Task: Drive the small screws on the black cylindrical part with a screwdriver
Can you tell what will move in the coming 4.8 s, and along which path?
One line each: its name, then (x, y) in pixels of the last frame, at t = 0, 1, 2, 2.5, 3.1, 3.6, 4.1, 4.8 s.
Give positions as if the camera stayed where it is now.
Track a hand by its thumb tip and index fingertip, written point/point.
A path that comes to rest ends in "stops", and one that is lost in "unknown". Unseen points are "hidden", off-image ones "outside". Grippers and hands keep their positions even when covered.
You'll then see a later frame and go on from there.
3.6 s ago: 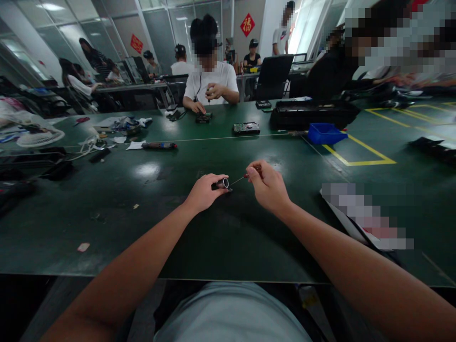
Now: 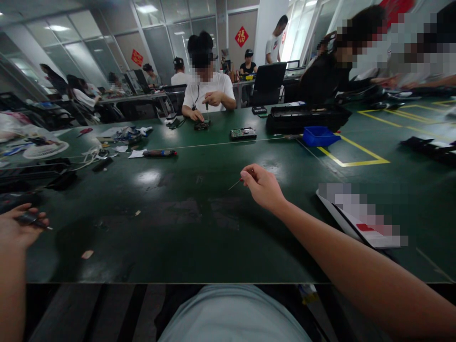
black cylindrical part with silver rim: (31, 219) (35, 217) (42, 214) (36, 217) (81, 185) (176, 169) (227, 188) (220, 184)
left hand: (31, 215)/(26, 209) (38, 215)/(36, 207) (45, 210)/(44, 203) (38, 212)/(39, 209) (83, 185)/(86, 177) (176, 169)/(182, 160) (226, 189)/(233, 187) (226, 191)/(227, 179)

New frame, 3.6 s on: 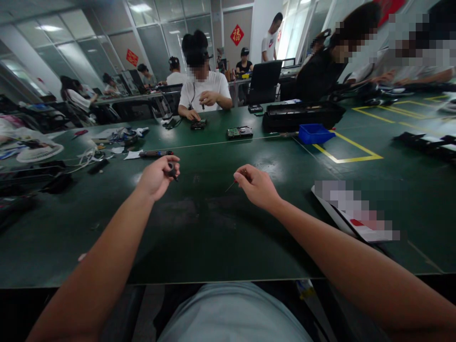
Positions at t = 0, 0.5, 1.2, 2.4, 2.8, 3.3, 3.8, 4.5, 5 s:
black cylindrical part with silver rim: (171, 170) (223, 188) (216, 184) (217, 185) (217, 185) (221, 189) (219, 187) stops
left hand: (171, 170)/(177, 161) (222, 188)/(230, 186) (222, 191)/(223, 178) (223, 192)/(224, 180) (223, 191)/(223, 179) (226, 196)/(230, 184) (225, 193)/(226, 181) stops
right hand: (235, 174)/(235, 178) (237, 172)/(237, 176) (240, 169)/(239, 170) (240, 170)/(237, 174) (241, 171)/(241, 169) (246, 162)/(244, 171) (244, 166)/(241, 172) stops

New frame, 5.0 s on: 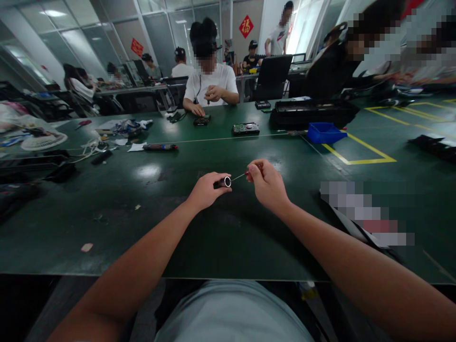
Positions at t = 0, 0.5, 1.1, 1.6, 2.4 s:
black cylindrical part with silver rim: (224, 181) (225, 184) (212, 176) (227, 186) (186, 173)
left hand: (230, 189)/(231, 176) (230, 191)/(231, 179) (214, 169)/(217, 164) (232, 186)/(233, 182) (189, 163)/(195, 162)

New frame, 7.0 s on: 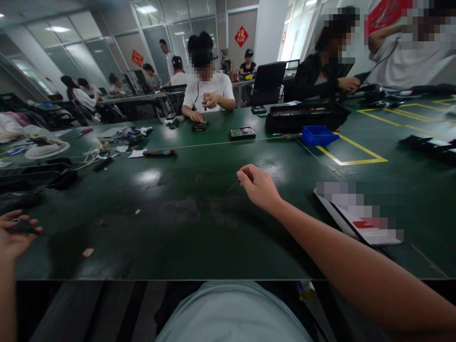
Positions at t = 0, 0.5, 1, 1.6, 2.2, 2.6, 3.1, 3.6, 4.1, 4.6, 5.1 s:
black cylindrical part with silver rim: hidden hidden (40, 216) (137, 178) (218, 183) stops

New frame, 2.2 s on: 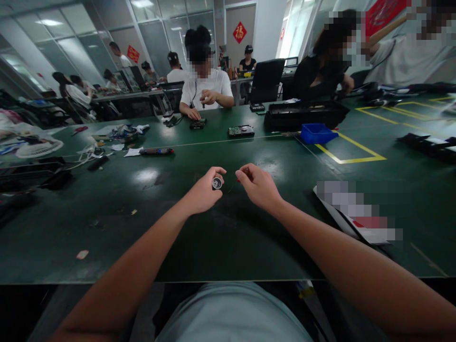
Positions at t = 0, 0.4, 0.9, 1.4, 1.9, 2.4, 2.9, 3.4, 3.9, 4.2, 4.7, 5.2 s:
right hand: (237, 172)/(239, 178) (243, 168)/(240, 168) (236, 171)/(241, 177) (238, 171)/(235, 177) (240, 169)/(234, 173) (240, 170)/(234, 173) (241, 171)/(234, 172) (240, 173)/(235, 171) (243, 165)/(240, 170) (250, 161)/(248, 169) (241, 168)/(240, 173) (247, 165)/(244, 169)

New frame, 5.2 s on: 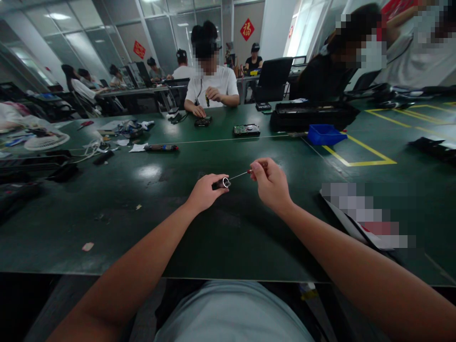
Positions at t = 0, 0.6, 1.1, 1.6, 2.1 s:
black cylindrical part with silver rim: (222, 183) (216, 176) (225, 190) (225, 190) (213, 182)
left hand: (227, 190)/(229, 177) (221, 181)/(221, 168) (231, 193)/(232, 188) (232, 194)/(230, 190) (227, 183)/(226, 184)

